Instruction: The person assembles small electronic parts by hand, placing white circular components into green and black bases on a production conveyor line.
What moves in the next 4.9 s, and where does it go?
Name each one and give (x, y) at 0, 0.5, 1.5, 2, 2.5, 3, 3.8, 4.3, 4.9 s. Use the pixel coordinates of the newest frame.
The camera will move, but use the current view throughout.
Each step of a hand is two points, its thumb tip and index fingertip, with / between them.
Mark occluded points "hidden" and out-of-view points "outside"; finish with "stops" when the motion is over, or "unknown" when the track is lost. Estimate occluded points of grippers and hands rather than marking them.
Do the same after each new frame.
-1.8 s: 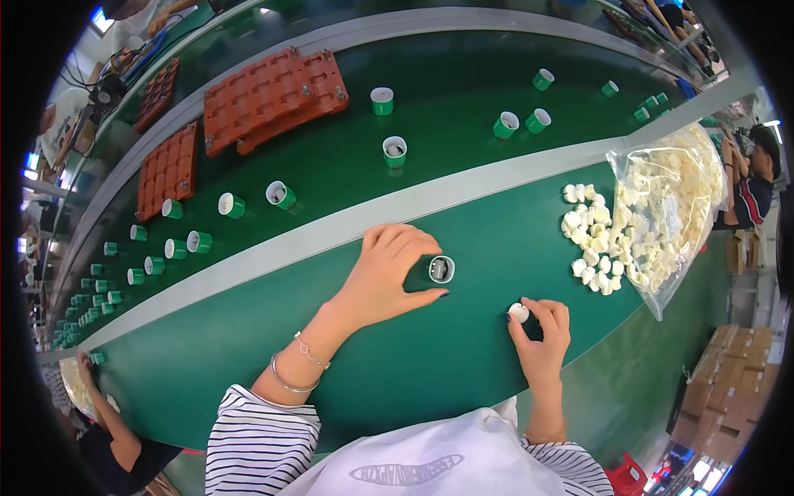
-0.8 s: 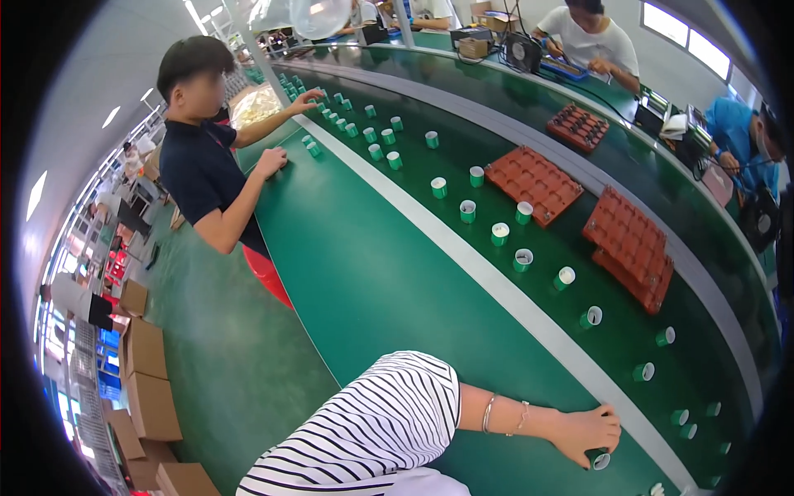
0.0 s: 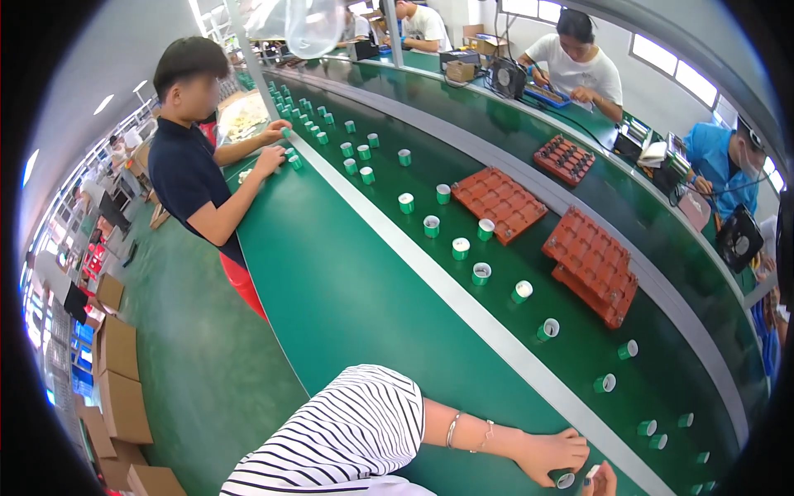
green cylindrical base: (563, 479) (558, 466) (562, 469) (565, 473) (569, 474) (573, 478) (593, 480) (617, 398) (613, 391)
white round insert: (593, 471) (606, 471) (595, 471) (577, 472) (583, 474) (585, 478) (610, 427) (621, 397) (616, 390)
green cylindrical base: (659, 441) (659, 441) (659, 441) (659, 441) (659, 441) (659, 441) (659, 441) (659, 441) (620, 485)
left hand: (547, 487)/(569, 474) (572, 437)/(580, 435) (547, 474)/(568, 463) (547, 477)/(571, 468) (556, 479)/(576, 469) (558, 482)/(578, 473) (564, 486)/(592, 471) (576, 475)/(601, 463) (597, 455)/(617, 444)
right hand: (588, 479)/(601, 464) (590, 482)/(610, 468) (571, 483)/(592, 470) (556, 482)/(578, 471) outside/(574, 481) outside/(575, 485) (584, 494)/(589, 488) (615, 409)/(626, 395) (589, 492)/(623, 467)

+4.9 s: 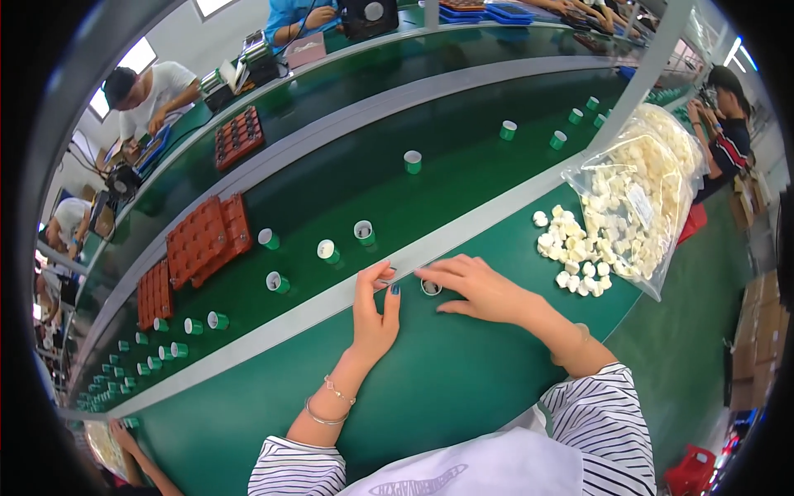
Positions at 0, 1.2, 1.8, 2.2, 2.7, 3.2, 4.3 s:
green cylindrical base: (431, 285) hidden (447, 335) (447, 335) (447, 335) (415, 315) (418, 310)
white round insert: (540, 218) (508, 245) (471, 267) (440, 271) (450, 272) (426, 299) (432, 298)
left hand: (393, 288)/(388, 263) (361, 272)/(420, 256) (361, 461)/(377, 455) (425, 401)/(431, 396) outside/(389, 490) (419, 322)/(409, 286) (430, 310)/(424, 288)
right hand: (448, 300)/(428, 258) (513, 250)/(510, 237) (474, 264)/(461, 247) (439, 274)/(431, 261) (449, 278)/(444, 259) (433, 304)/(426, 285) (443, 304)/(434, 282)

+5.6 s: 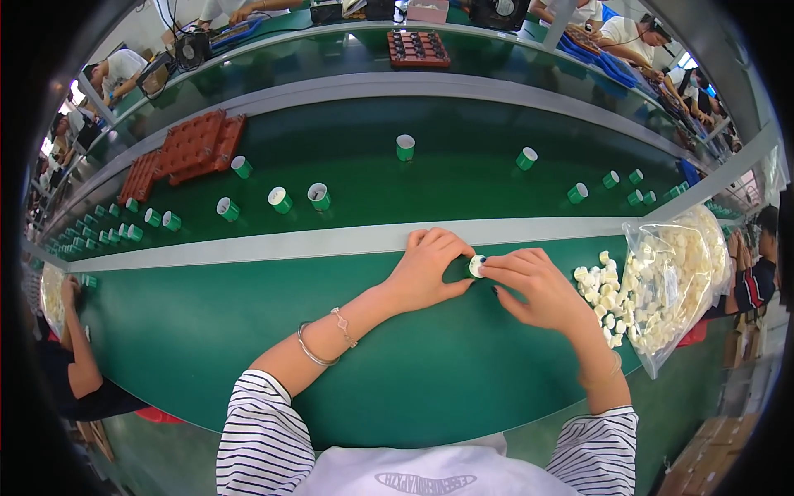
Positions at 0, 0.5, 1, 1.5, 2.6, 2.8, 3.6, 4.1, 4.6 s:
green cylindrical base: (474, 267) (474, 270) (470, 276) (326, 183) stops
white round insert: (478, 265) (472, 257) (494, 265) hidden (421, 186) stops
green cylindrical base: (577, 192) (577, 192) (577, 192) (577, 192) (519, 278) (522, 279) stops
white round insert: hidden hidden hidden hidden (546, 268) (529, 278) stops
left hand: (463, 283)/(469, 258) (464, 282)/(473, 259) (468, 287)/(480, 264) (416, 197)/(421, 151) (508, 295)/(528, 249) (512, 294)/(528, 245) (518, 291)/(533, 246) stops
right hand: (502, 292)/(482, 272) (498, 288)/(477, 272) (498, 291)/(487, 272) (578, 276)/(582, 265) (546, 281)/(552, 262) (526, 289)/(530, 269) (542, 297)/(535, 282) (545, 291)/(536, 279) (540, 291)/(536, 285)

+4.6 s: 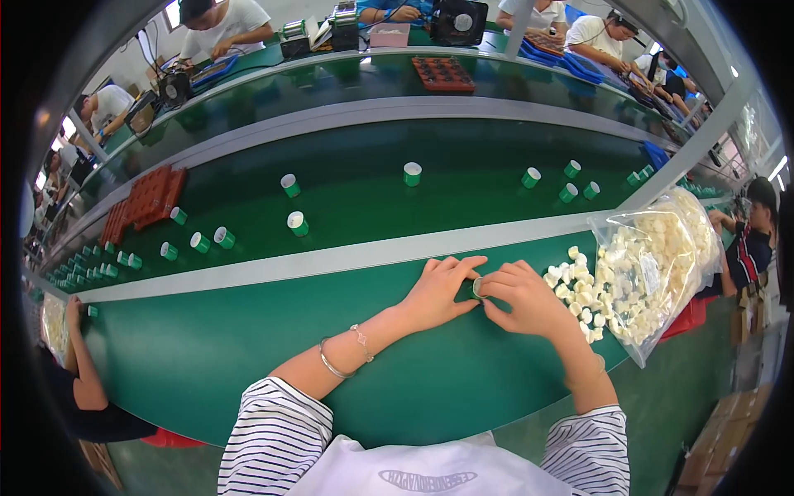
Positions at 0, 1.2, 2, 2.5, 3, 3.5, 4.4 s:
left hand: (472, 305)/(484, 261) (474, 282)/(475, 259) (472, 283)/(472, 263) (469, 281)/(468, 265) (451, 222)/(444, 209) (388, 195)/(365, 170) (382, 187)/(375, 175)

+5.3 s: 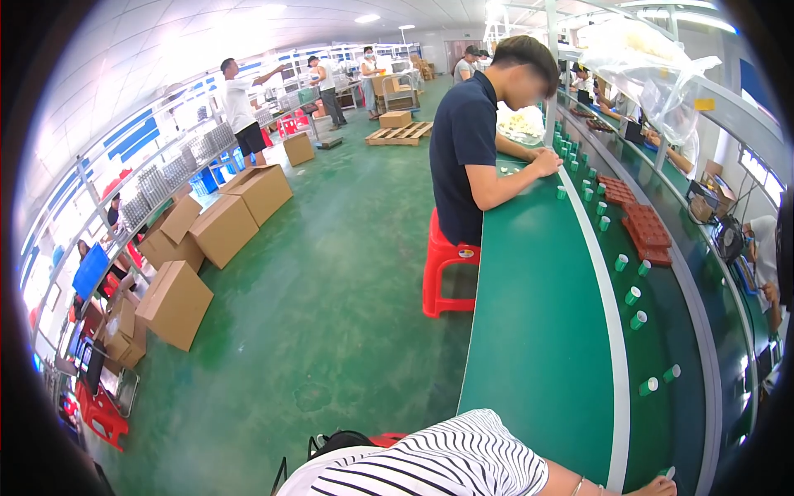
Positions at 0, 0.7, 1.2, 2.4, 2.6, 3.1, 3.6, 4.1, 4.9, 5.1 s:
green cylindrical base: hidden (654, 476) (708, 257) stops
green cylindrical base: hidden hidden hidden (695, 485) (695, 485) (639, 484) (623, 479) (633, 473) (662, 469) (720, 425)
white round insert: hidden hidden hidden outside outside outside (609, 490) (609, 491) outside (668, 455)
left hand: outside outside outside (698, 387)/(722, 381) (668, 478)/(698, 470) (595, 495)/outside (571, 484)/(607, 484) (572, 488)/(603, 488) (570, 490)/(603, 491) (649, 461)/(668, 452)
right hand: outside outside outside outside outside outside outside/(626, 487) outside outside unknown

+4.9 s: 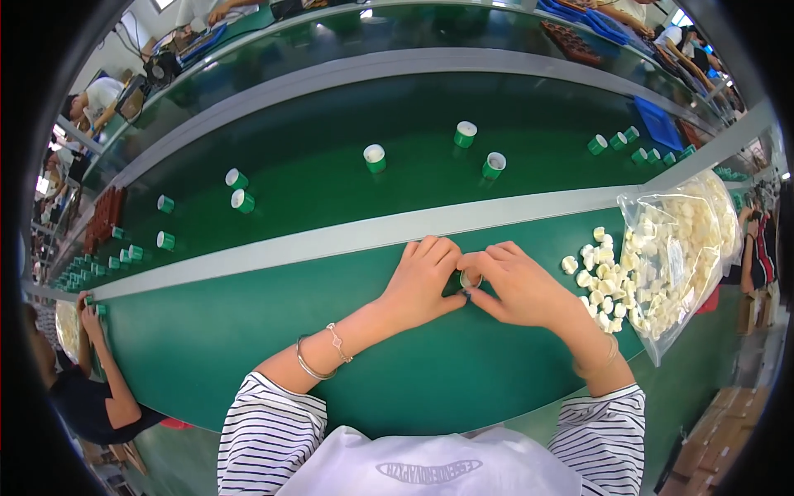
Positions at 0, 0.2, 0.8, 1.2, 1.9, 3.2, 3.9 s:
green cylindrical base: (469, 280) (441, 194) (442, 184) stops
white round insert: (471, 278) (433, 194) hidden hidden hidden hidden hidden
green cylindrical base: (494, 165) (494, 165) (492, 167) (492, 284) (493, 284) (497, 279) (544, 243)
white round insert: hidden hidden (560, 270) (556, 274) (499, 282) (502, 278) hidden
left hand: (456, 293)/(460, 265) (435, 217)/(430, 196) (483, 182)/(485, 158) (483, 303)/(492, 270) (479, 300)/(489, 274) (486, 295)/(495, 271) (486, 276)/(493, 239)
right hand: (484, 288)/(471, 274) (582, 244)/(576, 229) (558, 277)/(562, 268) (558, 289)/(556, 266) (503, 298)/(503, 274) (502, 296)/(506, 290) (543, 238)/(542, 221)

